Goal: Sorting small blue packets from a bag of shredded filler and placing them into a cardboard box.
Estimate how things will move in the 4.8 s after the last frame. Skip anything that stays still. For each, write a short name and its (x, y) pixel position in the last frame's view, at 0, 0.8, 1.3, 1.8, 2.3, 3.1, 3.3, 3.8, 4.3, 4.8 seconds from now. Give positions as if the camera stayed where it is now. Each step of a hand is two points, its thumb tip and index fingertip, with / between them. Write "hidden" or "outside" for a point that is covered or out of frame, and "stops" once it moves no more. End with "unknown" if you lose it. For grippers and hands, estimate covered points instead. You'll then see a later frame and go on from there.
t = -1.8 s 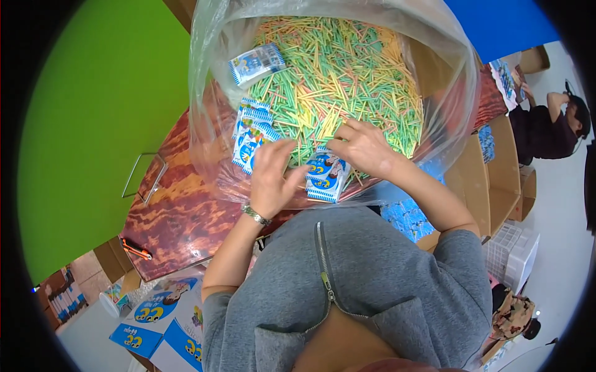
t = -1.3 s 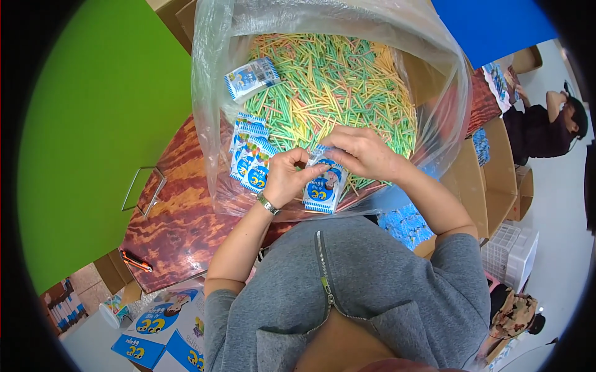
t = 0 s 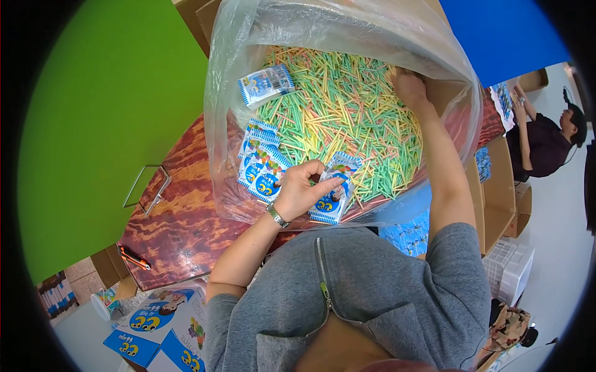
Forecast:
blue and white candy packet: (337, 177) (320, 148) (315, 152) (308, 156) (276, 167) (269, 168) stops
blue and white candy packet: (326, 205) (326, 205) (326, 205) (326, 205) (326, 205) (316, 169) (323, 163) (333, 173) (341, 179) (344, 180)
bunch of yellow candy sticks: hidden (353, 124) (330, 143) hidden hidden hidden hidden hidden hidden hidden
left hand: (339, 183)/(326, 184) (321, 157)/(312, 157) (319, 158)/(308, 153) (319, 166)/(306, 150) (247, 194)/(234, 175) (311, 177)/(299, 180) (320, 173)/(308, 174) (330, 187)/(317, 185) (337, 189)/(326, 188) (341, 191)/(330, 188)
right hand: (391, 76)/(398, 61) (350, 129)/(352, 134) (346, 141)/(349, 135) (326, 156)/(301, 132) (279, 165)/(276, 144) (320, 166)/(320, 156) (354, 139)/(348, 130) (406, 91)/(402, 86) (402, 71)/(402, 61) (390, 78)/(392, 71)

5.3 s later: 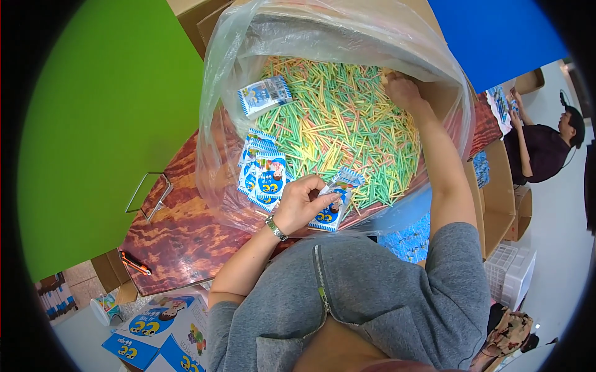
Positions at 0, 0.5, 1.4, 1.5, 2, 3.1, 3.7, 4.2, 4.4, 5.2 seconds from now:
blue and white candy packet: (340, 188) (331, 172) (319, 142) (316, 145) (299, 152) (293, 155) (269, 185) (265, 174) (271, 181) (271, 181)
blue and white candy packet: (327, 214) (327, 214) (327, 214) (327, 214) (327, 214) (327, 214) (327, 214) (327, 208) (328, 206) (330, 176)
bunch of yellow candy sticks: hidden (393, 85) (336, 119) (340, 122) (343, 128) hidden hidden hidden hidden hidden
left hand: (336, 198)/(324, 196) (331, 184)/(325, 183) (324, 146)/(324, 153) (319, 150)/(318, 157) (306, 158)/(298, 168) (298, 164)/(290, 157) (273, 198)/(271, 184) (274, 187)/(274, 177) (293, 192)/(289, 180) (334, 178)/(327, 175)
right hand: (388, 85)/(392, 78) (392, 77)/(391, 72) (330, 124)/(322, 120) (339, 115)/(331, 112) (338, 123)/(325, 117) (317, 149)/(273, 109) (280, 173)/(277, 162) (338, 190)/(342, 180) (346, 183)/(347, 179) (347, 171)/(340, 161)

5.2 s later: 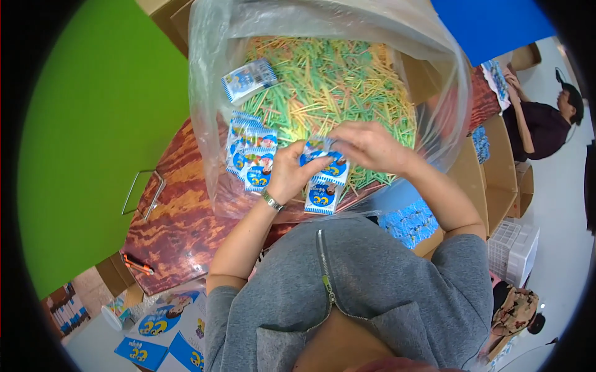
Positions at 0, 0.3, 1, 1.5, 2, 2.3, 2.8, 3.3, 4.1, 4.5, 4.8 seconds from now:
blue and white candy packet: (321, 156) (348, 145) (328, 150) (332, 154) (331, 156) (334, 156) (336, 160) (335, 156) (302, 119) (314, 126) (306, 126)
blue and white candy packet: (332, 169) (317, 168) (303, 182) stops
bunch of yellow candy sticks: hidden hidden hidden hidden hidden hidden hidden hidden (350, 102) (340, 79) (322, 93)
left hand: (327, 158)/(320, 156) (318, 169)/(307, 159) (327, 162)/(318, 166) (331, 166)/(318, 172) (332, 167)/(320, 172) (335, 169)/(323, 173) (336, 172)/(326, 174) (334, 167)/(325, 171) (309, 130)/(306, 131) (317, 137)/(308, 139) (315, 135)/(304, 137)
right hand: (339, 150)/(331, 140) (352, 135)/(340, 119) (358, 107)/(347, 94) (393, 74)/(392, 68) (389, 73)/(387, 64) (385, 72)/(378, 56) (381, 69)/(383, 59) (381, 63)/(384, 47) (345, 84)/(337, 95) (340, 63)/(323, 68) (319, 85)/(306, 85)

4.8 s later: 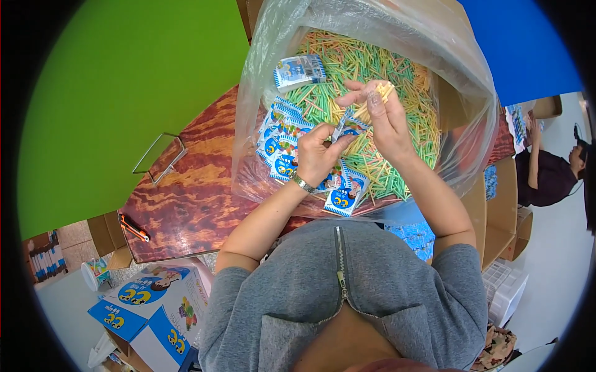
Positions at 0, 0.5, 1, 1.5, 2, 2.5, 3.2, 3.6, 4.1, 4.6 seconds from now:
blue and white candy packet: (346, 127) (346, 126) (345, 126) (346, 126) (330, 135) (290, 160) (276, 170) stops
blue and white candy packet: (331, 179) (331, 179) (331, 179) (331, 179) (331, 179) (326, 170) (350, 157) (349, 151) stops
left hand: (351, 138)/(340, 138) (350, 137)/(337, 137) (347, 136)/(339, 133) (349, 137)/(336, 137) (335, 139)/(336, 125) (286, 160)/(285, 151) (350, 161)/(339, 164) (350, 160)/(334, 162) stops
right hand: (375, 92)/(360, 89) (383, 90)/(367, 86) (383, 85)/(369, 85) (373, 96)/(361, 88) (341, 133)/(331, 104) (343, 161)/(343, 154) (353, 148)/(352, 137) (413, 91)/(416, 81) (402, 92)/(413, 88) (401, 86)/(409, 85)

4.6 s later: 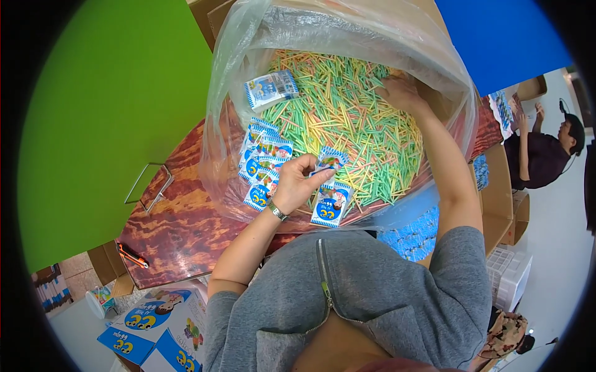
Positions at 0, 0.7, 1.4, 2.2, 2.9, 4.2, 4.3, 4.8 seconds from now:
blue and white candy packet: (330, 164) (340, 137) (322, 147) (315, 145) (285, 172) (266, 191) (267, 193) (276, 172)
bunch of green candy sticks: hidden (366, 156) (353, 106) hidden hidden hidden hidden hidden
left hand: (330, 172)/(311, 177) (344, 138)/(350, 135) (328, 155)/(311, 156) (307, 150)/(310, 139) (279, 163)/(286, 159) (262, 193)/(263, 193) (267, 193)/(266, 190) (281, 177)/(262, 157)
right hand: (378, 90)/(386, 87) (347, 140)/(340, 147) (344, 94)/(332, 95) (325, 117)/(299, 103) (273, 158)/(257, 119) (276, 185)/(259, 170) (273, 187)/(255, 173) (338, 191)/(344, 179)

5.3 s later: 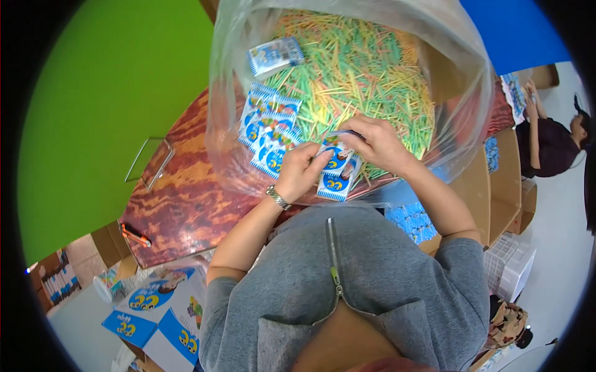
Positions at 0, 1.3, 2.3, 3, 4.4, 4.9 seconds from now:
blue and white candy packet: (336, 154) (337, 129) (321, 92) (301, 112) (280, 159) (265, 161)
blue and white candy packet: (336, 182) (336, 182) (336, 182) (336, 182) (337, 175) (327, 153)
bunch of green candy sticks: hidden hidden (357, 103) (332, 90) hidden hidden
left hand: (331, 159)/(327, 151) (335, 145)/(324, 147) (330, 97)/(330, 96) (314, 116)/(299, 114) (277, 165)/(271, 152) (326, 159)/(319, 142)
right hand: (345, 141)/(344, 135) (386, 54)/(399, 49) (355, 115)/(352, 120) (348, 97)/(348, 84) (350, 161)/(355, 145) (350, 142)/(350, 135)

